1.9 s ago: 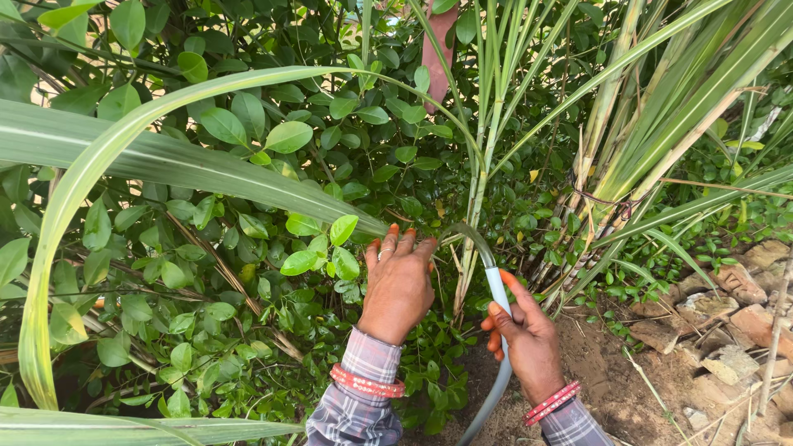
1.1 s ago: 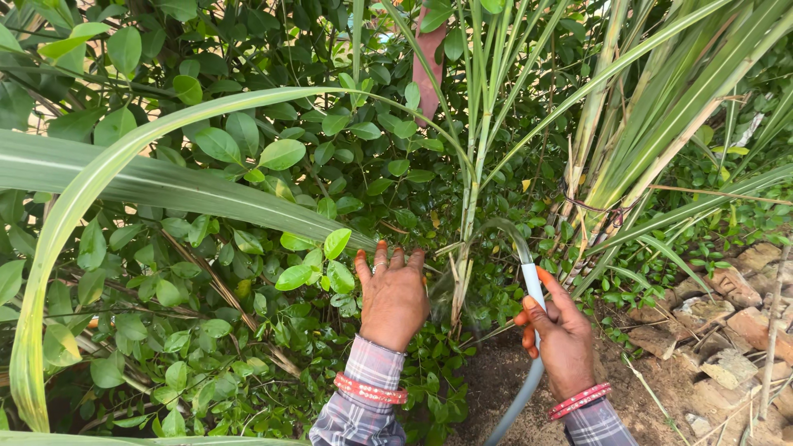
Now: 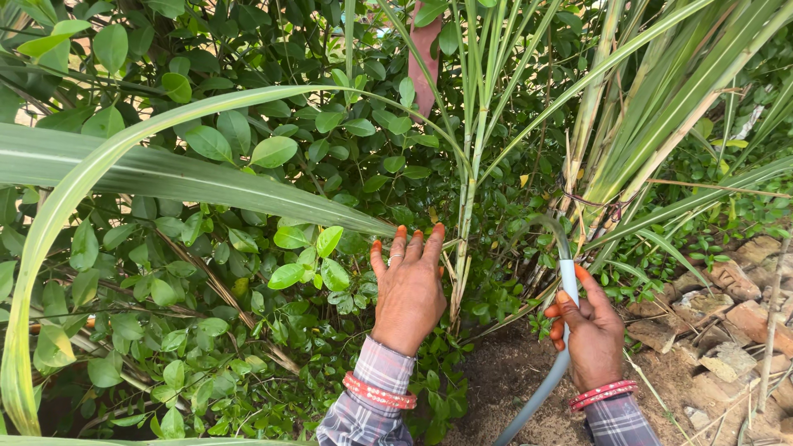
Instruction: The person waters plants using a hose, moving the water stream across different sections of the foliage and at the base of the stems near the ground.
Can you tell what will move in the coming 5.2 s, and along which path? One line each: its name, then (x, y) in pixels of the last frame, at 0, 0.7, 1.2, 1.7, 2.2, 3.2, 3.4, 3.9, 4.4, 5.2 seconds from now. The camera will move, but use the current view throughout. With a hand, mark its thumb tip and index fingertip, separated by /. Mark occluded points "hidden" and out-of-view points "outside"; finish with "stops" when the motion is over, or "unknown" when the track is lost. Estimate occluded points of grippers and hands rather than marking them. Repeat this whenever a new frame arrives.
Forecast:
light grey garden hose: (558, 369) (512, 359) (452, 385) (376, 438) (375, 418) (327, 436) (335, 445) outside outside (252, 444)
left hand: (435, 272)/(436, 225) (403, 284)/(416, 246) (285, 347)/(299, 306) outside outside outside outside outside outside outside
right hand: (562, 297)/(576, 268) (504, 295)/(512, 267) (432, 318)/(433, 288) (347, 364)/(346, 332) (348, 359)/(351, 329) (321, 442)/(318, 413) (319, 444)/(318, 416) outside/(278, 439) outside/(269, 441) outside/(247, 425)

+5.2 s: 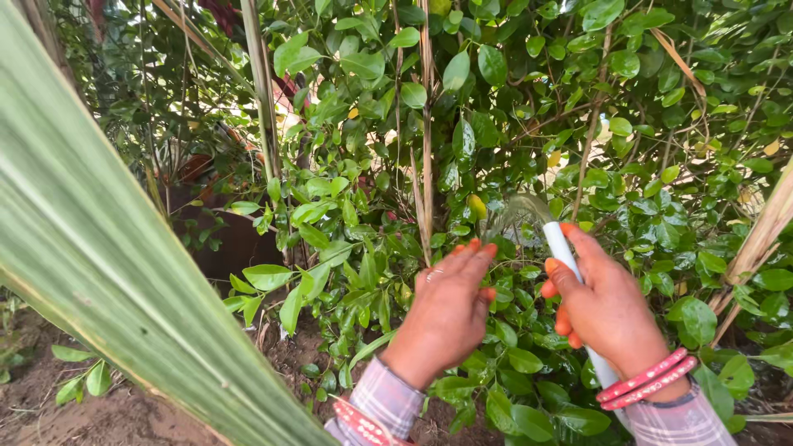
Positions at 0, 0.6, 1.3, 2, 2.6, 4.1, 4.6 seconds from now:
light grey garden hose: (564, 258) (514, 348) (424, 385) (422, 396) (476, 390) (645, 347) (650, 392)
left hand: (484, 293)/(487, 244) (482, 264)/(498, 271) (377, 235)/(388, 245) (374, 243)/(365, 221) (462, 260)/(462, 261) (464, 254)/(448, 207) (465, 269)/(442, 217)
right hand: (548, 265)/(560, 231) (499, 284)/(489, 245) (559, 276)/(536, 252) (581, 268)/(549, 253) (529, 282)/(507, 278) (595, 237)/(586, 261) (570, 255)/(575, 279)

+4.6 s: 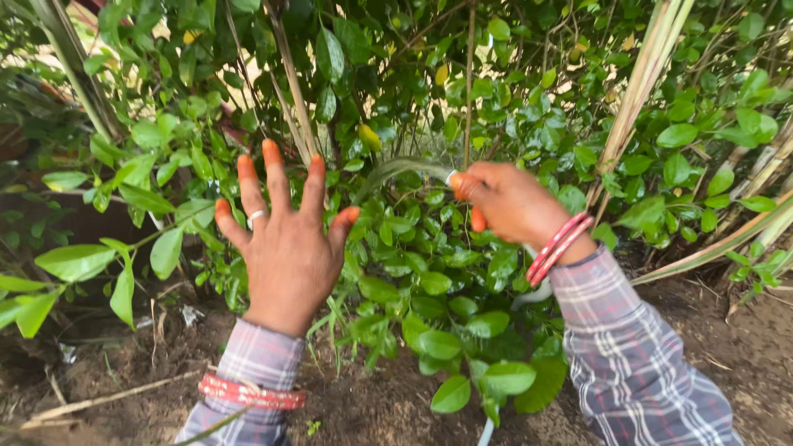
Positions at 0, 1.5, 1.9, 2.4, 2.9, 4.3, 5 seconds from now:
light grey garden hose: (537, 295) (579, 316) (578, 317) (579, 316) (581, 320) (533, 290) (538, 293)
left hand: (352, 215)/(316, 162) (307, 218)/(301, 201) (306, 213)/(298, 193) (305, 212)/(295, 188) (309, 206)/(297, 186) (311, 213)/(296, 191) (313, 219)/(296, 189)
right hand: (456, 182)/(465, 205) (547, 160)/(562, 186) (551, 160)/(563, 184) (561, 155)/(575, 186) (559, 161)/(574, 191) (462, 163)/(466, 143) (466, 167)/(465, 155)

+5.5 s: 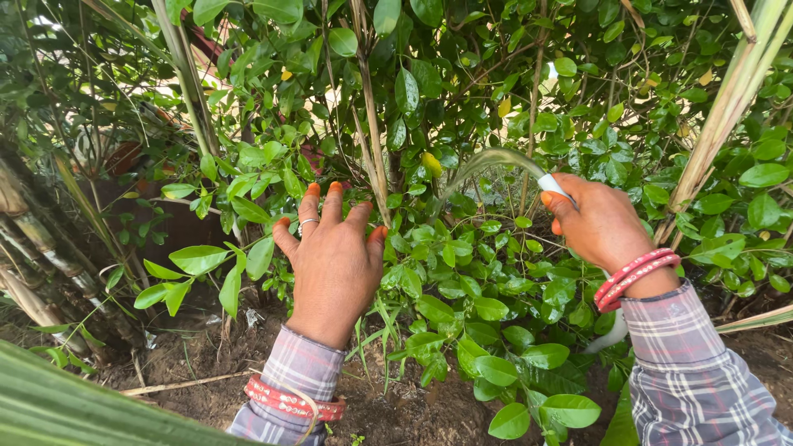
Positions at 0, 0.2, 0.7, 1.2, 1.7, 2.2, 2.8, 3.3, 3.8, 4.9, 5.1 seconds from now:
light grey garden hose: (613, 334) (618, 334) (619, 340) (625, 340) (631, 342) (656, 356) (687, 381) (698, 383) (693, 392) (607, 405) (601, 407)
left hand: (378, 237)/(366, 208) (377, 236)/(364, 207) (374, 232)/(360, 201) (377, 230)/(360, 191) (382, 231)/(364, 184) (391, 228)/(371, 177) (436, 213)/(391, 146) (440, 217)/(399, 147) (441, 217)/(399, 149) (485, 233)/(453, 154) (501, 245)/(472, 165)
right hand: (547, 198)/(546, 182) (551, 195)/(550, 182) (555, 199)/(557, 190) (556, 198)/(556, 195) (558, 203)/(557, 197) (599, 199)/(604, 196) (659, 194)/(667, 207) (685, 179)/(693, 192) (675, 185)/(682, 192) (597, 187)/(610, 187) (596, 187)/(606, 189)

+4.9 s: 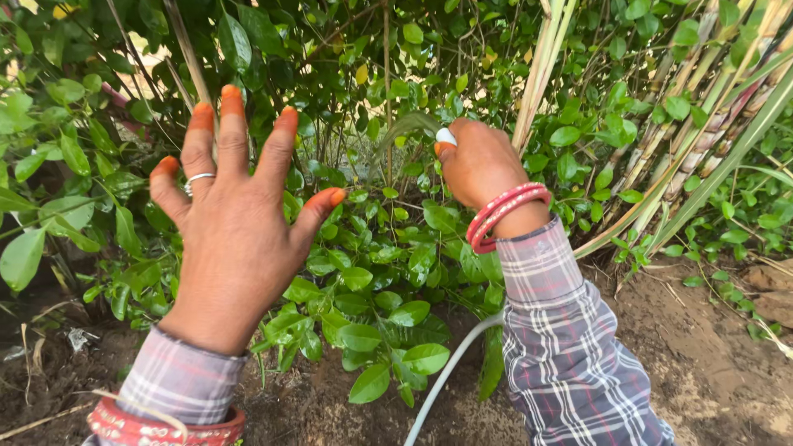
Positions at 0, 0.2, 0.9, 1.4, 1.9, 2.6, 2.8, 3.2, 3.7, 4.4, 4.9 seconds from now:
light grey garden hose: (468, 339) (464, 342) (468, 343) (469, 346) (462, 353) (460, 357) (460, 357) (455, 355) (468, 326) (409, 410) (405, 409)
left hand: (338, 199)/(290, 116) (356, 210)/(313, 128) (338, 213)/(286, 133) (341, 210)/(290, 130) (335, 210)/(285, 132) (333, 210)/(284, 132) (333, 211)/(283, 132) (325, 211)/(275, 135) (287, 210)/(248, 154) (213, 216)/(170, 153) (205, 224)/(163, 161)
right hand: (442, 147)/(452, 147) (440, 147)/(450, 148) (465, 145)/(472, 158) (459, 149)/(464, 158) (424, 154)/(427, 154) (412, 161)/(418, 160) (411, 161)/(417, 160) (406, 153)/(414, 148) (396, 144)/(405, 132) (300, 173)/(303, 148) (274, 195)/(277, 173)

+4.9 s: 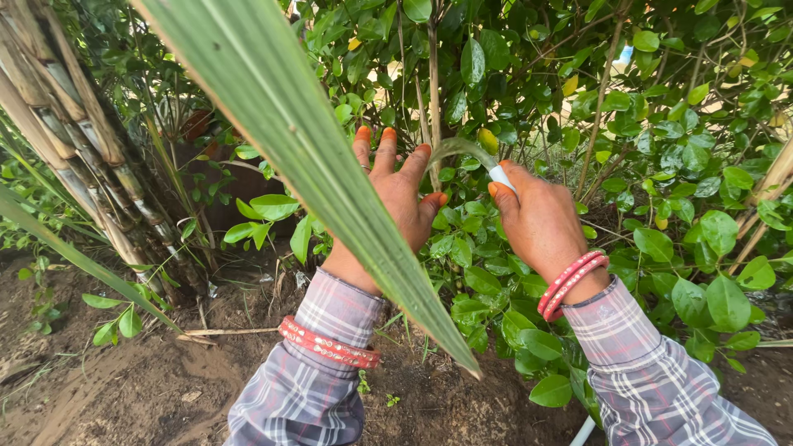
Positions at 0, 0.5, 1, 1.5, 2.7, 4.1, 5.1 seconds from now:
light grey garden hose: (584, 430) (583, 431) (611, 314) (689, 308) (694, 319) (721, 373) (720, 380)
left hand: (438, 200)/(423, 145) (440, 206)/(421, 142) (451, 206)/(433, 136) (482, 199)/(462, 133) (546, 189)/(533, 115) (554, 214)/(541, 136) (560, 209)/(545, 131)
right hand: (494, 187)/(499, 168) (499, 186)/(502, 164) (562, 156)/(570, 139) (680, 128)/(681, 122) (699, 130)/(695, 135) (784, 153)/outside (750, 156)/(767, 154)

